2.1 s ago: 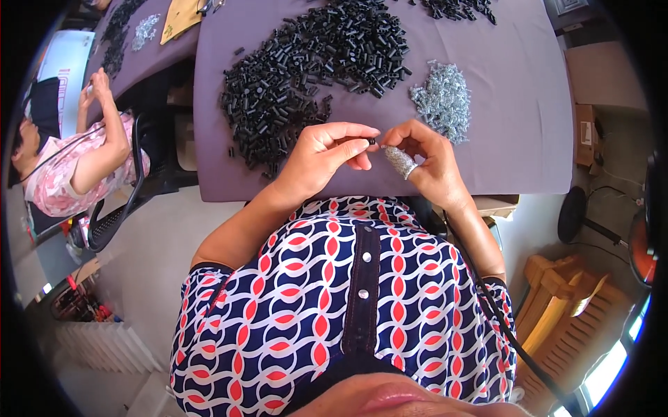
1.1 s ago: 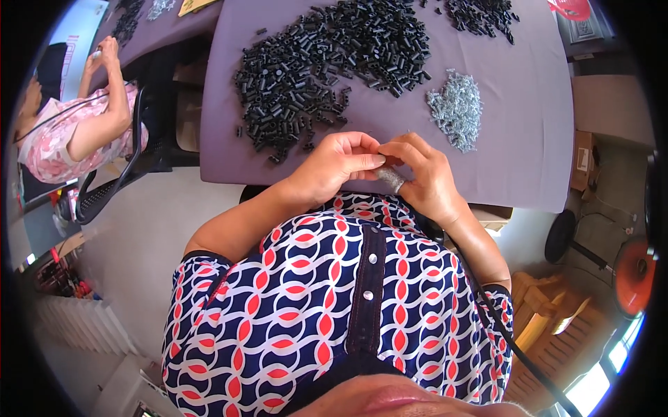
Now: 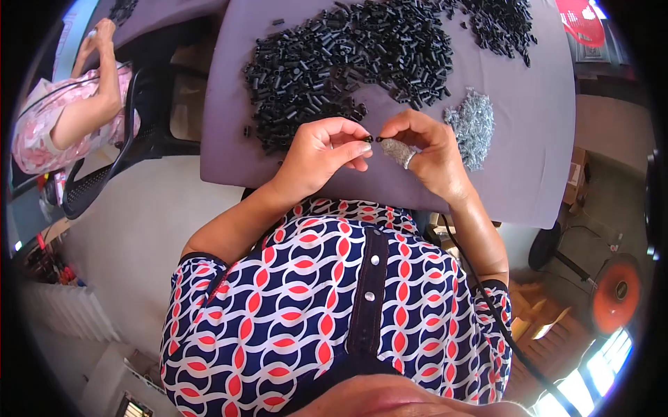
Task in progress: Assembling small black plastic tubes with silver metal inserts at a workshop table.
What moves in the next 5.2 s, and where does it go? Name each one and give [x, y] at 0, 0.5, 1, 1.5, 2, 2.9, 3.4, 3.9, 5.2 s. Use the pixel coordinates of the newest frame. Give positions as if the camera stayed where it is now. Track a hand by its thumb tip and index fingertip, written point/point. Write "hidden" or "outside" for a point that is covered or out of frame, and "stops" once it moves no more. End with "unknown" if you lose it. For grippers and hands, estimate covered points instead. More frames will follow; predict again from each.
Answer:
small black plastic tube: [368, 139] [391, 158] [391, 155] [399, 153] [392, 140] [377, 149] [396, 162] stops
small black plastic plunger: [379, 139] [401, 156] [398, 157] [406, 151] [406, 144] [404, 133] [412, 163] [408, 162] [406, 158]
left hand: [364, 146]/[369, 137] [388, 165]/[392, 159] [393, 167]/[392, 157] [400, 161]/[402, 157] [389, 146]/[390, 143] [372, 154]/[375, 149] [393, 169]/[397, 164] stops
right hand: [386, 147]/[385, 137] [407, 163]/[407, 151] [409, 164]/[405, 153] [411, 166]/[405, 140] [410, 148]/[407, 130] [416, 150]/[406, 129] [415, 169]/[413, 156] [409, 172]/[406, 158] [423, 166]/[420, 143]

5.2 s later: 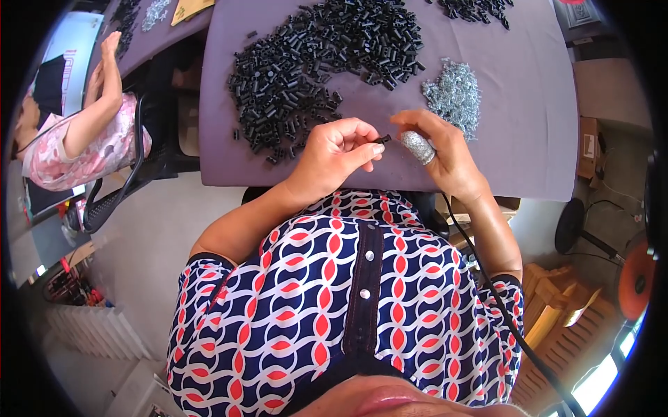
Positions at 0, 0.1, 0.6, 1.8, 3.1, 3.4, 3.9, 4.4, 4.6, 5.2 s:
small black plastic tube: [378, 141] [379, 144] [383, 134] [386, 142] [397, 155] [395, 158] [394, 156] [384, 159] [387, 165] [505, 122]
small black plastic plunger: [386, 138] [387, 140] [389, 130] [390, 132] [399, 146] [399, 150] [397, 148] [387, 152] [390, 157] [508, 118]
left hand: [377, 149]/[378, 143] [378, 152]/[379, 145] [381, 142]/[384, 136] [374, 132]/[388, 140] [377, 148]/[394, 154] [378, 149]/[394, 153] [378, 144]/[394, 152] [373, 144]/[386, 149] [373, 150]/[388, 155] [325, 88]/[333, 80]
right hand: [404, 142]/[396, 119] [401, 147]/[394, 128] [388, 156]/[390, 126] [373, 154]/[372, 116] [375, 165]/[375, 125] [378, 164]/[375, 131] [378, 167]/[374, 127] [377, 164]/[369, 132] [377, 168]/[370, 132] [499, 125]/[509, 106]

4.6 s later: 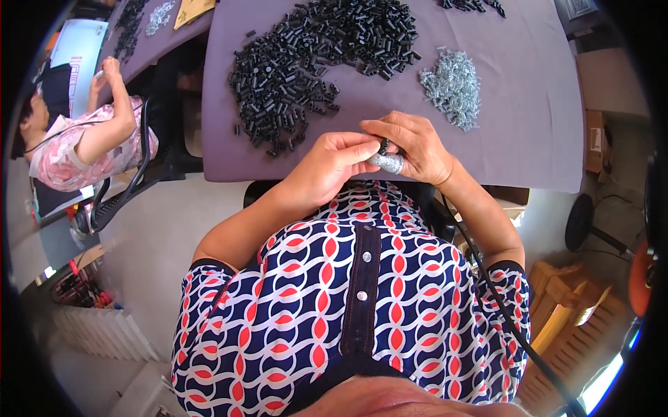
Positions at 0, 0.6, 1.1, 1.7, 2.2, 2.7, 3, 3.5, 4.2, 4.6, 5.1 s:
small black plastic tube: [382, 151] [506, 110] [523, 98] stops
small black plastic plunger: [384, 143] [509, 106] [522, 94] stops
small black plastic tube: hidden hidden [346, 90] [353, 119] [360, 124] [363, 125] [367, 124] [368, 120] [378, 128] [376, 148] [361, 134]
small silver metal spring: hidden hidden hidden hidden hidden hidden [411, 117] [388, 129] [378, 124] hidden hidden
left hand: [370, 140]/[387, 146] [322, 82]/[328, 74] [342, 95]/[340, 85] [349, 123]/[348, 117] [355, 132]/[364, 118] [357, 129]/[368, 117] [360, 130]/[372, 115] [364, 125]/[373, 120] [369, 124]/[374, 117] [369, 149]/[376, 141] [356, 140]/[361, 134]
right hand: [376, 158]/[366, 122] [501, 113]/[509, 93] [440, 123]/[431, 97] [528, 105]/[532, 87] [462, 123]/[461, 110] [432, 133]/[428, 115] [424, 128]/[418, 115] [397, 133]/[392, 123] [387, 139]/[385, 124] [387, 149]/[383, 132] [387, 89]/[372, 71]

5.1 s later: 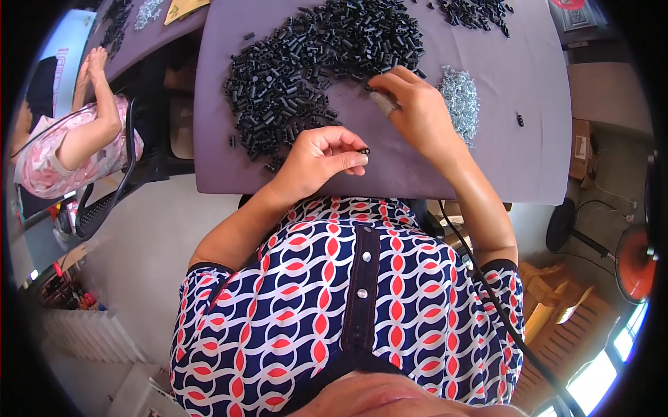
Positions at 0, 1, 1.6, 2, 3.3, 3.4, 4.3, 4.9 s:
small black plastic tube: [364, 151] [337, 138] [368, 146] [371, 150] [378, 128] [381, 129] [384, 147] [382, 156]
small black plastic plunger: hidden hidden [378, 144] [380, 151] [384, 124] [387, 124] [388, 139] [384, 149]
left hand: [360, 157]/[363, 150] [336, 145]/[340, 137] [365, 152]/[370, 146] [366, 156]/[372, 152] [369, 131]/[375, 123] [370, 133]/[378, 125] [372, 142]/[386, 146] [375, 146]/[388, 151]
right hand: [392, 106]/[379, 86] [339, 97]/[335, 91] [387, 151]/[383, 140] [388, 158]/[382, 147] [385, 153]/[387, 105] [378, 155]/[381, 104] [376, 161]/[375, 123] [382, 167]/[380, 143]

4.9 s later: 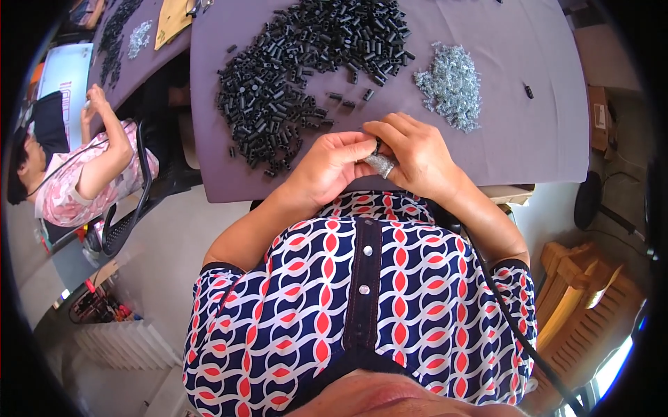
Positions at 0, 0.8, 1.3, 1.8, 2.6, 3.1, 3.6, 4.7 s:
small black plastic tube: [376, 149] [518, 109] stops
small black plastic plunger: [378, 141] [521, 100] [520, 99] [522, 106] stops
small black plastic tube: hidden [346, 104] [351, 93] [363, 100] [386, 113] hidden hidden hidden
small silver metal spring: hidden [405, 117] [405, 117] [405, 117] [392, 111] [399, 107] [402, 119] [403, 121]
small black plastic tube: hidden hidden hidden hidden hidden [368, 96] [370, 101] [378, 117]
left hand: [368, 139]/[385, 142] [344, 107]/[345, 93] [344, 99]/[349, 90] [355, 110]/[360, 100] [376, 119]/[383, 103] [355, 106]/[356, 103] [365, 102]/[366, 94] [370, 112]/[377, 106]
right hand: [381, 159]/[373, 135] [510, 106]/[522, 84] [516, 103]/[521, 86] [456, 125]/[453, 106] [397, 112]/[394, 95] [415, 125]/[401, 99] [424, 132]/[409, 113] [408, 128]/[407, 115]

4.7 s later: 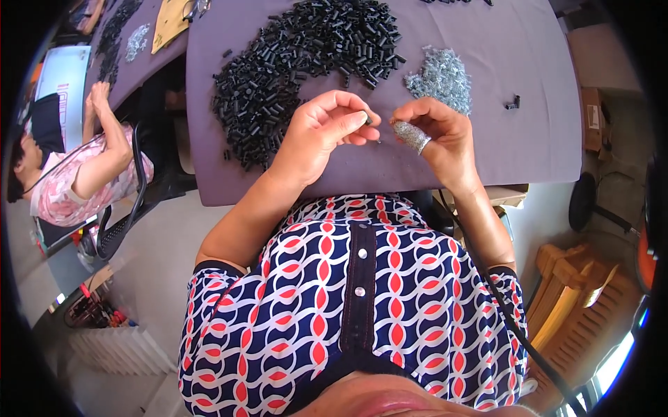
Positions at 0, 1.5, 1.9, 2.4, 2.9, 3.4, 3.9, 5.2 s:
small black plastic tube: [368, 119] [319, 153] [302, 147] [303, 146] [304, 145] [352, 150] [358, 152] [367, 146]
left hand: [360, 114]/[367, 108] [316, 158]/[318, 155] [299, 152]/[302, 147] [300, 151]/[302, 146] [300, 150]/[303, 144] [346, 156]/[350, 150] [355, 159]/[359, 153] [365, 151]/[368, 146]
right hand: [398, 129]/[397, 116] [365, 136]/[349, 118] [331, 115]/[327, 110] [320, 112]/[312, 108] [319, 116]/[312, 111] [381, 155]/[364, 140] [377, 155]/[370, 144] [374, 160]/[359, 120]

